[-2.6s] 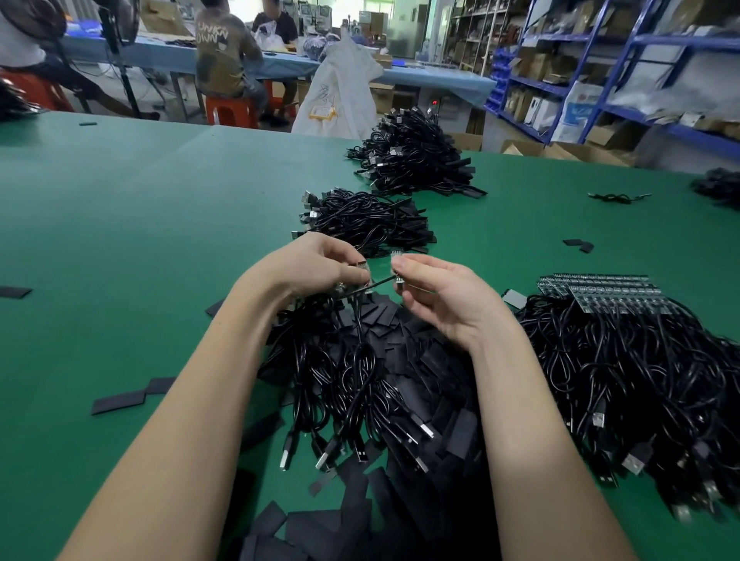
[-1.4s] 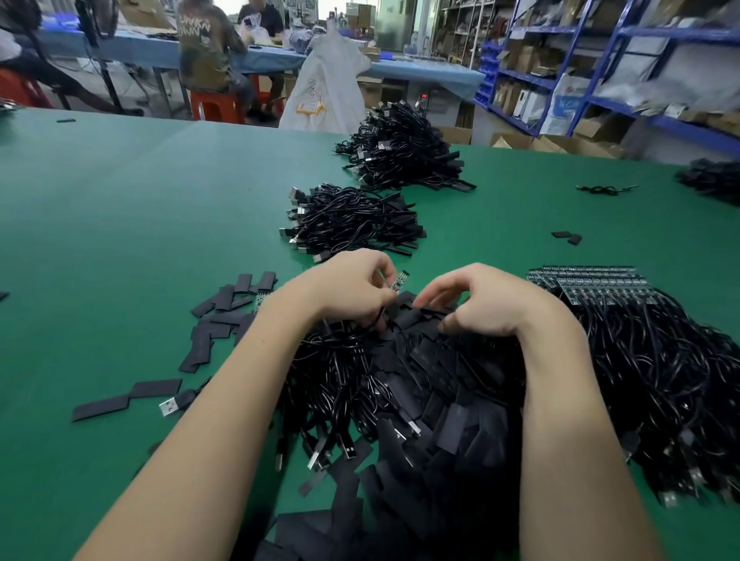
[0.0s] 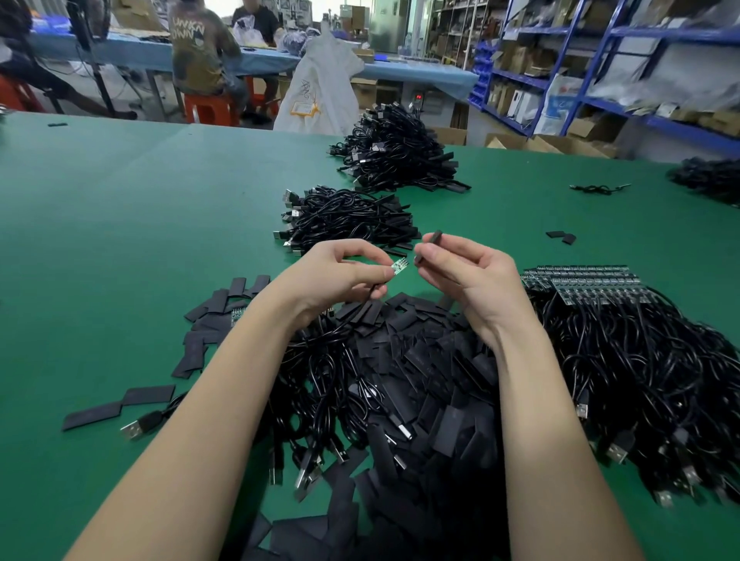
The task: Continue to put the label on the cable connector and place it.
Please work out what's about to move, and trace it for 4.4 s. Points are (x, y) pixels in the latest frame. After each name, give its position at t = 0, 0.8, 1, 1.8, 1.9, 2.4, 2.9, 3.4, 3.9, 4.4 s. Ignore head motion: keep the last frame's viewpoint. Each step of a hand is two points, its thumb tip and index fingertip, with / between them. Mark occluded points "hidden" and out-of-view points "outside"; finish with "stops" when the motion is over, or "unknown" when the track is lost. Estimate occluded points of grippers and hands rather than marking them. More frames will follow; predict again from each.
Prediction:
black USB cable with small circuit board: (391, 273) (373, 292) (371, 295) (370, 291) (372, 289) (407, 244) (407, 250) stops
flat black sleeve label: (429, 246) (433, 239) (433, 242) (429, 238) (433, 236) (430, 234) (433, 235) (427, 235) (420, 231) (418, 235)
left hand: (391, 278)/(390, 272) (403, 267)/(407, 261) (403, 270)/(408, 266) (397, 269)/(394, 256) (402, 265)/(400, 255) (410, 252)/(405, 249) (406, 259)/(408, 252) (404, 258)/(405, 249) stops
right hand: (421, 252)/(422, 242) (435, 244)/(427, 232) (433, 246)/(426, 234) (429, 241)/(423, 231) (431, 239)/(426, 229) (426, 235)/(424, 227) (431, 236)/(428, 230) (424, 239)/(421, 230) (415, 233)/(423, 210) (412, 238)/(421, 215)

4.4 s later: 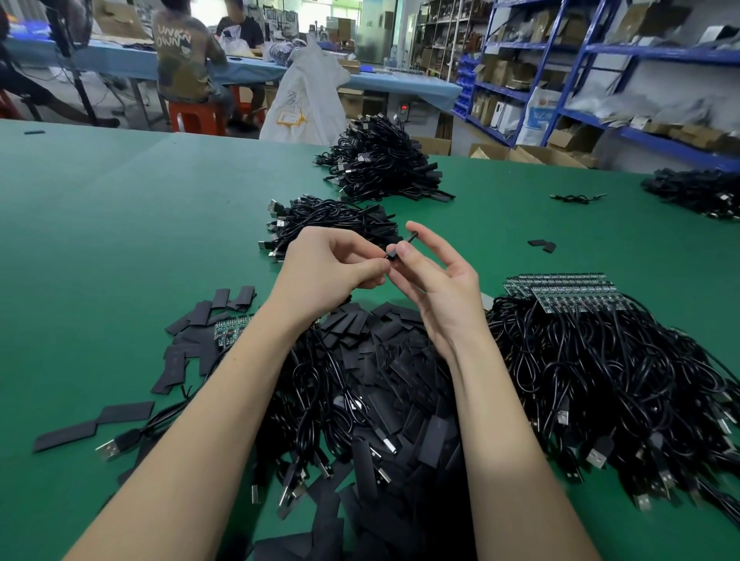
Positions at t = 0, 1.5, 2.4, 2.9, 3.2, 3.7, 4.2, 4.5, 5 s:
black USB cable with small circuit board: (386, 258) (345, 181) hidden hidden hidden hidden hidden hidden hidden
flat black sleeve label: (402, 245) (400, 166) hidden hidden hidden hidden hidden hidden hidden
circuit board strip with bunch of black cables: (301, 399) (301, 399) (297, 385) (300, 385) (297, 387) (293, 381) (286, 390) stops
left hand: (386, 265)/(385, 262) (365, 177)/(366, 177) (311, 262)/(301, 286) (330, 237)/(313, 291) (333, 231)/(302, 283) (323, 221)/(318, 282) (366, 258)/(362, 268) (354, 288)/(349, 276) (356, 287)/(350, 276)
right hand: (396, 248)/(405, 226) (432, 246)/(425, 246) (307, 301)/(307, 292) (317, 296)/(322, 292) (320, 293)/(324, 289) (326, 286)/(323, 282) (359, 275)/(364, 270) (371, 311)/(356, 303) (374, 314)/(376, 314)

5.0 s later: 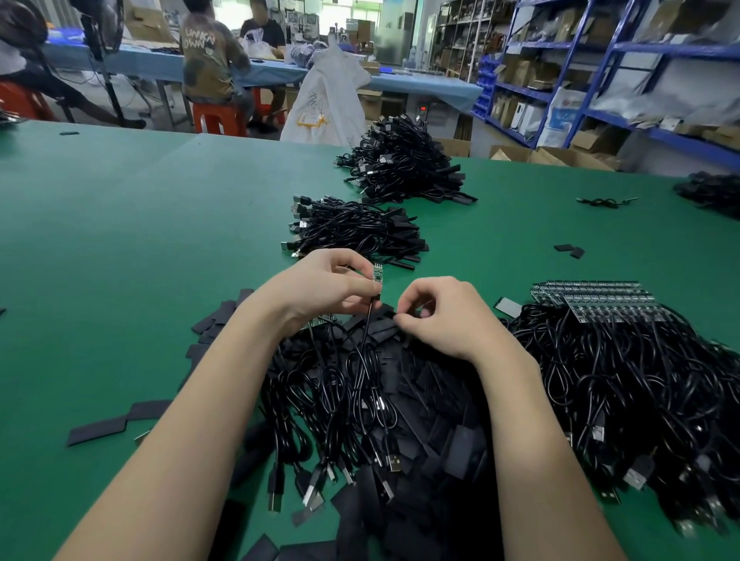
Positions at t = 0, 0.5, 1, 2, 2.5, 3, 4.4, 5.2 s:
black USB cable with small circuit board: (365, 364) (367, 365) (368, 365) (370, 366) (370, 367) (370, 368) (372, 368) (380, 354)
flat black sleeve label: (407, 312) (407, 295) (429, 265) (436, 256) (435, 256) (437, 255) (418, 272) (425, 266)
left hand: (380, 291)/(375, 279) (385, 291)/(382, 280) (400, 291)/(398, 283) (407, 291)/(418, 284) (406, 292)/(417, 283) (405, 290)/(416, 283) (400, 306)/(394, 291) (402, 288)/(398, 280)
right hand: (397, 319)/(400, 319) (400, 309)/(402, 289) (422, 269)/(429, 256) (433, 261)/(436, 243) (434, 258)/(435, 243) (435, 258)/(434, 244) (417, 273)/(416, 260) (423, 268)/(423, 257)

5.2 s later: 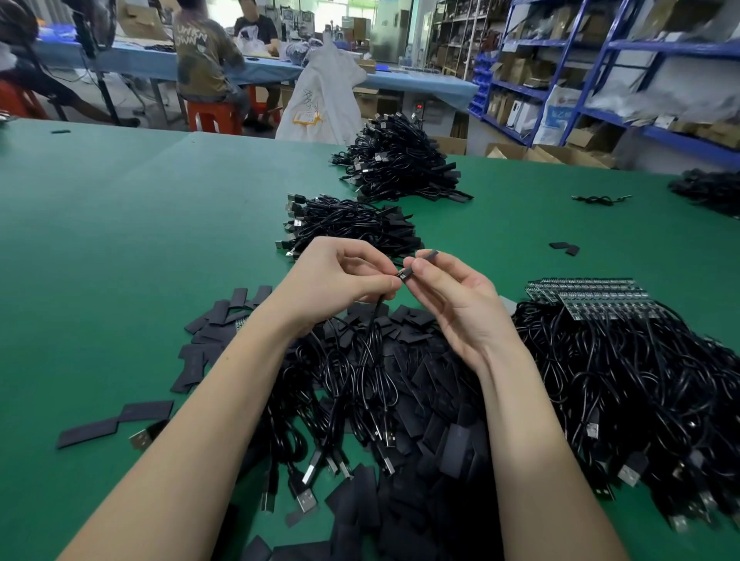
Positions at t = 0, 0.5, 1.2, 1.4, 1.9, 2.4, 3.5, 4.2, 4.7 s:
left hand: (396, 286)/(393, 278) (396, 282)/(393, 278) (398, 282)/(394, 280) (397, 283)/(393, 280) (401, 285)/(397, 280) (401, 284)/(397, 278) (396, 286)/(384, 277) (399, 282)/(388, 276) (398, 286)/(391, 294)
right hand: (418, 266)/(417, 255) (416, 263)/(413, 253) (414, 263)/(409, 253) (411, 265)/(406, 253) (421, 265)/(417, 254) (415, 266)/(411, 253) (406, 261)/(409, 237) (409, 261)/(414, 239) (411, 250)/(418, 224)

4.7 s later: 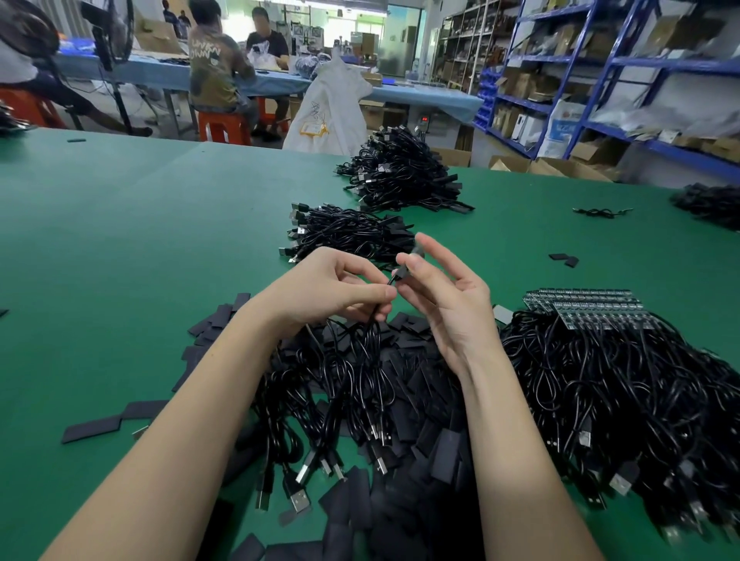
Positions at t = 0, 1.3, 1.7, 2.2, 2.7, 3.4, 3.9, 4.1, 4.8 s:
black USB cable with small circuit board: (372, 353) (399, 327) (404, 327) (431, 300) (463, 283) (428, 308) (428, 221) (369, 228) hidden
flat black sleeve label: (408, 263) (393, 227) (420, 233) (484, 222) (536, 240) (452, 219) (508, 179) hidden hidden
left hand: (394, 293)/(388, 301) (378, 276)/(368, 278) (387, 318)/(380, 330) (384, 329)/(376, 341) (375, 295)/(379, 312) (401, 304)/(377, 326) (384, 301)/(385, 313) (328, 285)/(343, 291) (319, 249)/(302, 295)
right hand: (407, 258)/(415, 233) (389, 286)/(393, 281) (401, 289)/(399, 283) (436, 259)/(447, 258) (483, 250)/(490, 254) (417, 262)/(426, 269) (449, 204)/(459, 206) (394, 200)/(395, 208) (320, 300)/(323, 299)

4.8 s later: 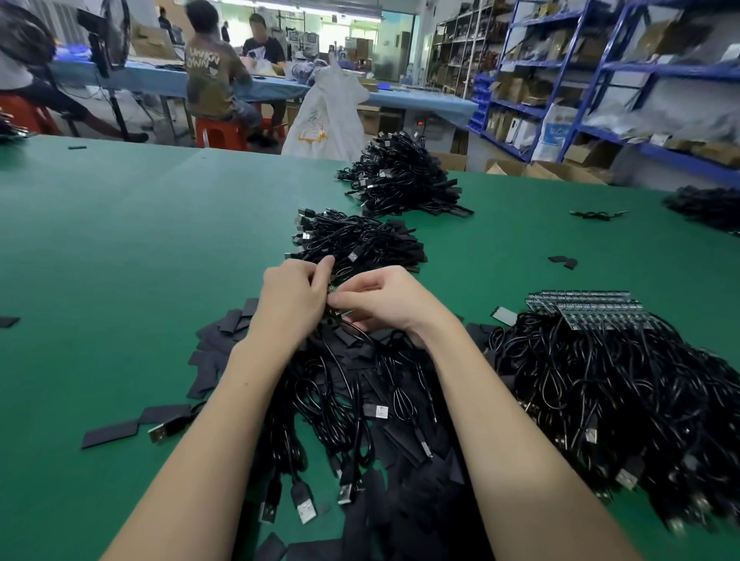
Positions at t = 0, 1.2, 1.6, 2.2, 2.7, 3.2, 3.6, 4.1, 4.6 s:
black USB cable with small circuit board: (387, 353) (404, 344) (406, 357) (376, 382) (373, 384) (372, 378) (376, 371) (385, 371) (382, 370)
left hand: (328, 254)/(312, 300) (351, 238)/(361, 260) (366, 274)/(364, 275) (388, 294)/(392, 296) (394, 295)/(402, 293) (395, 295)/(406, 291) (401, 285)/(399, 284) (406, 288)/(401, 280) (406, 284)/(404, 278)
right hand: (330, 304)/(333, 303) (371, 247)/(373, 248) (421, 318)/(416, 315) (417, 290)/(419, 275) (417, 271)/(421, 261) (427, 273)/(421, 263) (423, 272)/(417, 263) (426, 269)/(420, 262) (421, 270)/(414, 264)

